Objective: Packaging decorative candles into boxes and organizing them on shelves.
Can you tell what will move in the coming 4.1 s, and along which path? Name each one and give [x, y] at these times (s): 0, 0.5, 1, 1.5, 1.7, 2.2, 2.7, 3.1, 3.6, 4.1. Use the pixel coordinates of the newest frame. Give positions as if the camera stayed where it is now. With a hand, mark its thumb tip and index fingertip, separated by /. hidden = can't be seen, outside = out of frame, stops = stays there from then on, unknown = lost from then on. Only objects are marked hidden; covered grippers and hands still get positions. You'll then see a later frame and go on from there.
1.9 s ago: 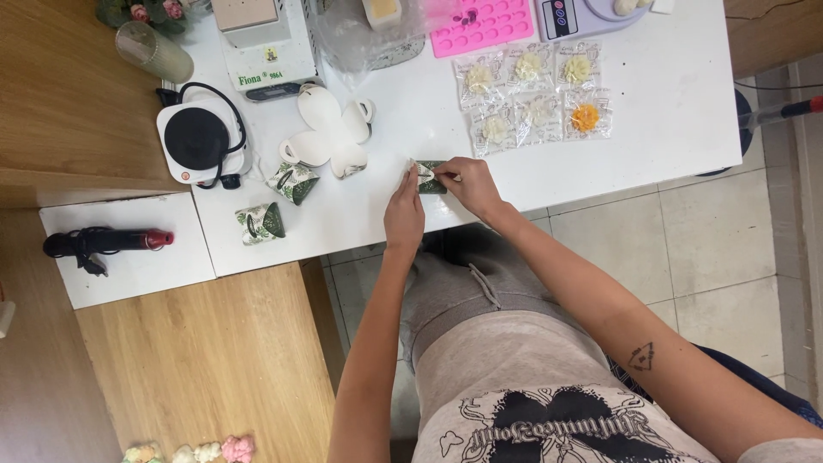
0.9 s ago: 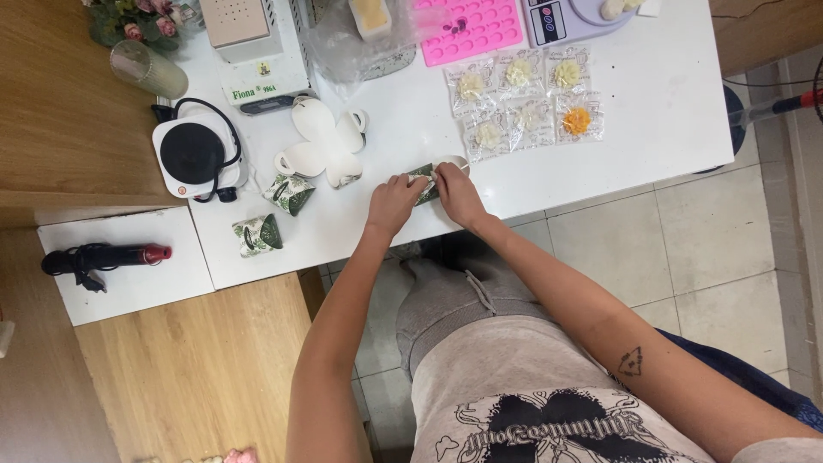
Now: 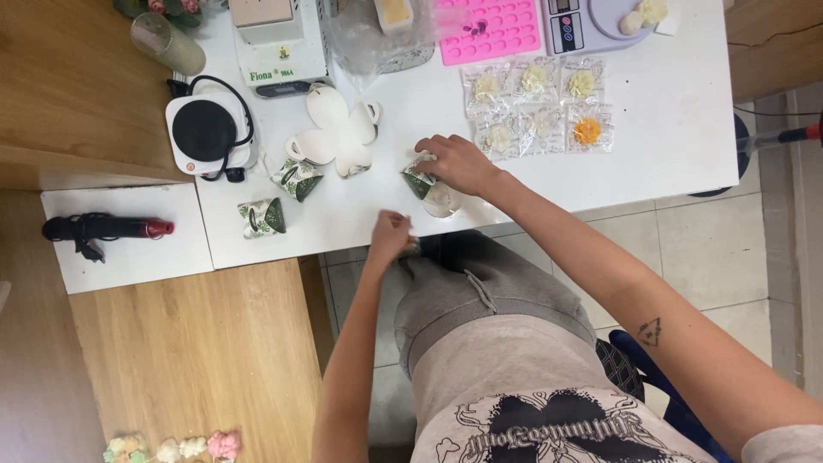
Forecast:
green leaf-print gift box: [426, 180] [428, 174] [428, 173] [435, 172] [437, 170] [438, 170] [440, 168] [437, 171] [424, 184] [262, 248]
left hand: [410, 218]/[403, 216] [412, 196]/[388, 186] [411, 178]/[399, 161] [427, 181]/[422, 157] [433, 182]/[424, 157] [436, 179]/[426, 159] [434, 174]/[439, 162] [424, 176]/[442, 166] [402, 197]/[408, 184] [244, 268]/[239, 265]
right hand: [435, 172]/[421, 171] [445, 178]/[439, 170] [450, 172]/[448, 164] [449, 172]/[447, 164] [450, 171]/[449, 164] [457, 171]/[453, 161] [455, 165]/[460, 167] [456, 165]/[456, 167] [462, 172]/[462, 183] [408, 198]/[411, 206]

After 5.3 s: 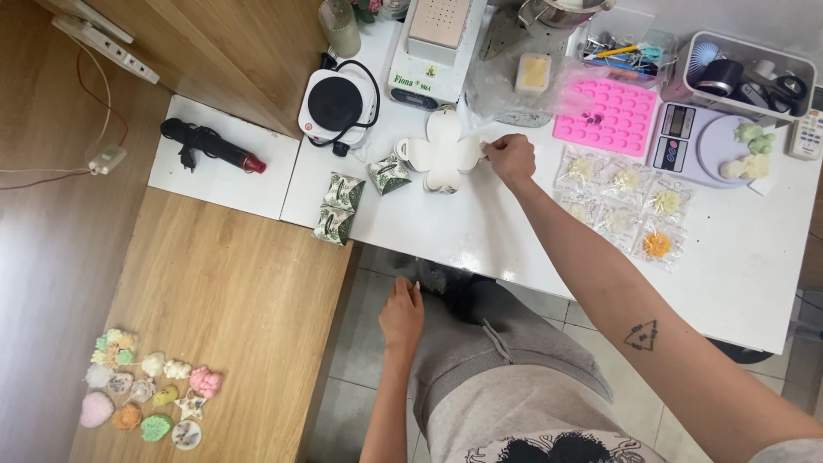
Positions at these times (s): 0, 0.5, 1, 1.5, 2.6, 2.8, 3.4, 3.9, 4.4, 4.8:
green leaf-print gift box: [445, 152] [458, 152] [500, 152] [516, 229] [506, 226] [509, 231] [491, 231] [487, 234] [496, 234] [497, 234]
wrapped orange flower candle: [657, 243] [657, 243] [657, 243] [657, 243] [647, 229] [666, 230] [523, 219] [499, 226] [513, 228] [513, 228]
left hand: [417, 285]/[409, 289] [438, 264]/[430, 266] [436, 265]/[430, 263] [503, 233]/[483, 215] [504, 246]/[489, 236] [502, 246]/[487, 236] [503, 263]/[479, 248] [503, 266]/[477, 252] [480, 242]/[447, 232] [483, 239]/[462, 217]
right hand: [485, 147]/[493, 151] [491, 144]/[500, 142] [569, 159]/[577, 155] [580, 228]/[583, 225] [663, 225]/[686, 225] [680, 223]/[705, 222] [531, 225]/[540, 196] [503, 230]/[505, 197] [543, 228]/[559, 210] [546, 229]/[552, 220]

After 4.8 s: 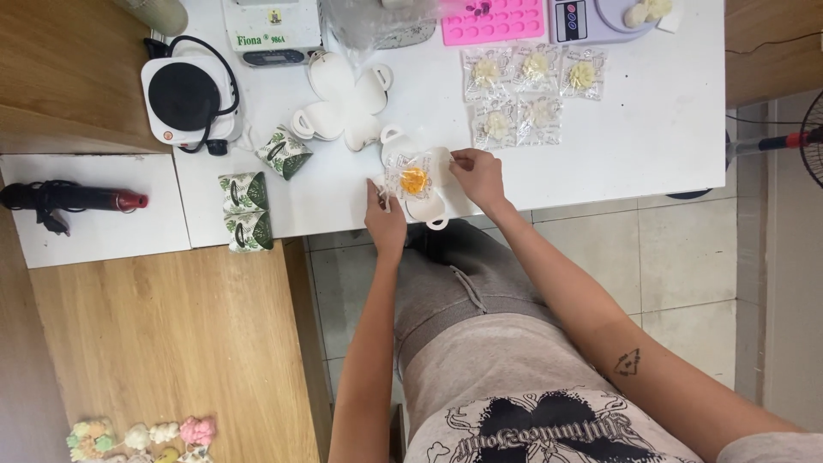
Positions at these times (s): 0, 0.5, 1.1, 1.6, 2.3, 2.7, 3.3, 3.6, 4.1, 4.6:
wrapped orange flower candle: [413, 180] [413, 180] [413, 180] [413, 180] hidden hidden hidden hidden hidden [436, 157]
left hand: [392, 196]/[365, 180] [397, 208]/[366, 210] [417, 212]/[420, 208] [399, 187]/[413, 186] [388, 194]/[369, 178] [403, 190]/[392, 168] [413, 188]/[400, 166] [421, 184]/[409, 154] [405, 173]/[417, 163] [403, 175]/[415, 165]
right hand: [451, 166]/[455, 153] [419, 142]/[413, 107] [420, 157]/[417, 151] [428, 183]/[420, 175] [428, 184]/[421, 176] [426, 177]/[422, 171] [432, 174]/[429, 161] [434, 178]/[429, 162] [440, 167]/[441, 160] [437, 168]/[438, 175]

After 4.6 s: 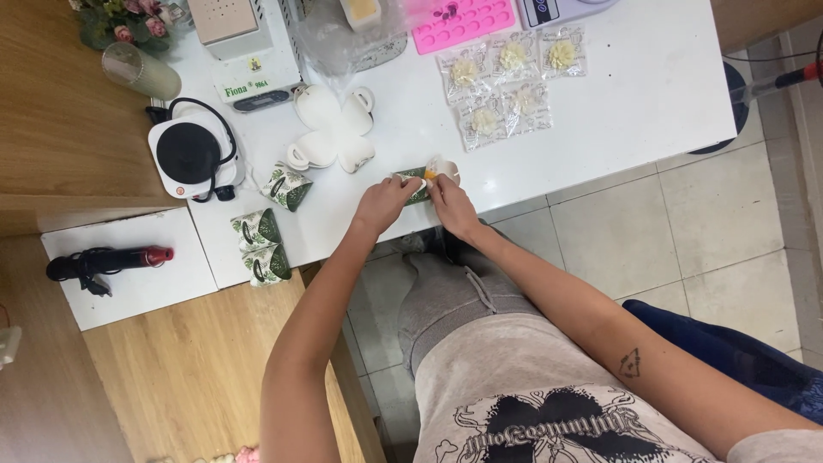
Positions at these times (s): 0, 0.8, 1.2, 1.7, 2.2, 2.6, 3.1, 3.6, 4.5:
green leaf-print gift box: [415, 184] [429, 191] [428, 190] [424, 181] [428, 179] [428, 181] [430, 180] [426, 183] [434, 175]
wrapped orange flower candle: [431, 174] [435, 200] [436, 199] [418, 184] [418, 182] [417, 184] [419, 187] [420, 186] hidden
left hand: [401, 194]/[412, 183] [400, 187]/[420, 177] [394, 216]/[383, 215] [433, 223]/[398, 194] [412, 207]/[382, 183] [412, 204]/[398, 167] [404, 196]/[418, 178] [414, 208]/[385, 190] [432, 197]/[418, 168]
right hand: [432, 184]/[435, 190] [442, 164]/[431, 150] [441, 182]/[435, 179] [443, 179]/[441, 172] [444, 179]/[443, 172] [443, 180]/[440, 173] [443, 182]/[440, 175] [443, 182]/[440, 175] [446, 177]/[450, 158]

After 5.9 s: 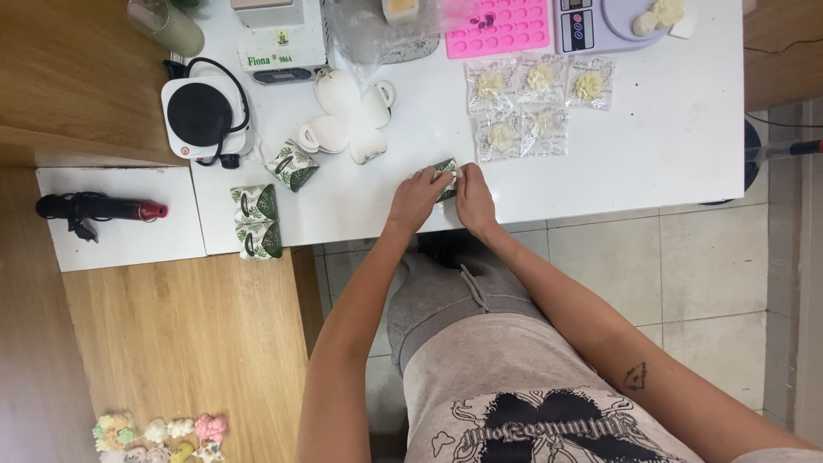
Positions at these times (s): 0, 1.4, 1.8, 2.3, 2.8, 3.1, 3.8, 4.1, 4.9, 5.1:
green leaf-print gift box: [445, 179] [446, 178] [445, 183] [333, 212] [198, 209] [214, 204] [208, 218] stops
green leaf-print gift box: [292, 167] [292, 167] [292, 167] [292, 167] [292, 167] [292, 167] [276, 169] [174, 254] [204, 259] [213, 257]
left hand: [436, 188]/[445, 176] [444, 186]/[445, 176] [441, 187]/[443, 178] [315, 231]/[310, 226] [183, 216]/[177, 217] [196, 211]/[189, 208] [168, 311]/[163, 312] [195, 326]/[190, 320] [214, 314]/[197, 305] [195, 321]/[188, 312]
right hand: [459, 169]/[461, 176] [460, 170]/[462, 174] [460, 174]/[463, 175] [448, 187]/[452, 192] [379, 204]/[385, 203] [287, 195]/[276, 178] [241, 191]/[240, 190] [130, 287]/[130, 288] [168, 281]/[150, 282] [182, 242]/[157, 234]

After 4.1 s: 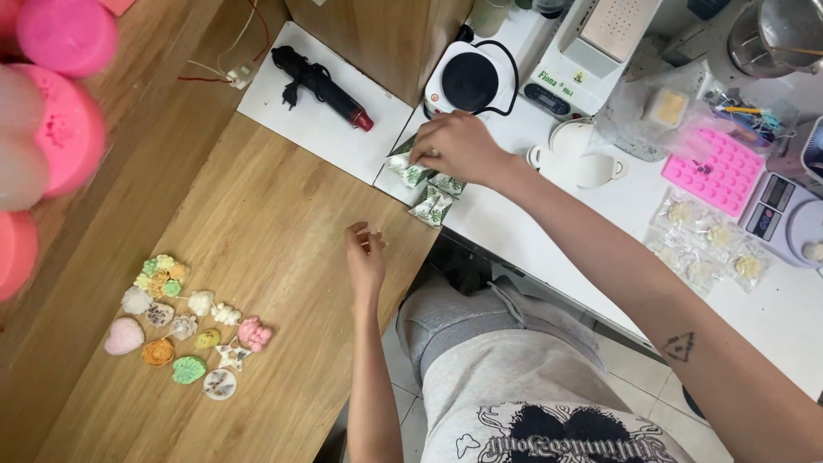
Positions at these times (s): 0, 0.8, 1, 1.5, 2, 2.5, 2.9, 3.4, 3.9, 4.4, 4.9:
green leaf-print gift box: [408, 166] [396, 187] [406, 190] stops
white unfolded petal-shaped box: [575, 159] [575, 159] [575, 159] [575, 159] [558, 185] [604, 172] [645, 230] [609, 169] [665, 226] [635, 243] [634, 242]
left hand: [370, 232]/[365, 224] [385, 234]/[372, 218] [397, 227]/[391, 217] unknown
right hand: [424, 163]/[421, 163] [410, 181]/[397, 171] [491, 160]/[484, 141] [632, 191]/[651, 195] [613, 187]/[614, 192] [672, 187]/[670, 185] [725, 258]/[707, 264] [696, 194]/[685, 196] [713, 267]/[701, 270] [707, 271]/[719, 286] [684, 272]/[694, 282]

